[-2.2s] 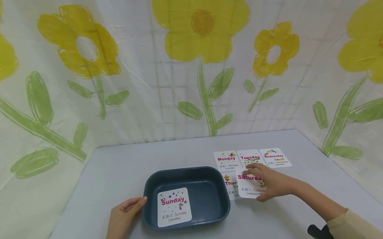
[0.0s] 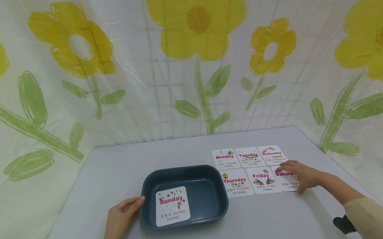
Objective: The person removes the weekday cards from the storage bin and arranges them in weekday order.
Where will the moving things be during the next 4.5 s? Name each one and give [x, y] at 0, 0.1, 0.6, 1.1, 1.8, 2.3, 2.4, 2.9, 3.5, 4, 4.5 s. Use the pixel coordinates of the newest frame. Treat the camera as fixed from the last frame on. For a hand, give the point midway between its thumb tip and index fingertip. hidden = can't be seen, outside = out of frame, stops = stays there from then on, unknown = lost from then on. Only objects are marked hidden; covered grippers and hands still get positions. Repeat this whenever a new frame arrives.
right hand: [284, 184] [283, 184] [283, 184] [287, 190] [273, 190] [250, 189] [244, 189] [222, 191] [181, 200] [170, 211] [169, 213]

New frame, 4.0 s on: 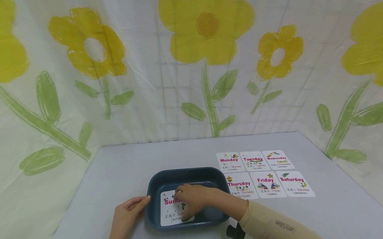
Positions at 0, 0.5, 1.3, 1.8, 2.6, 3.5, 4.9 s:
white Sunday flashcard: [177, 207] [176, 207] [173, 207] [173, 204] [200, 187] [250, 184] [253, 217]
right hand: [175, 211] [174, 213] [169, 213] [170, 210] [198, 193] [247, 191] [249, 225]

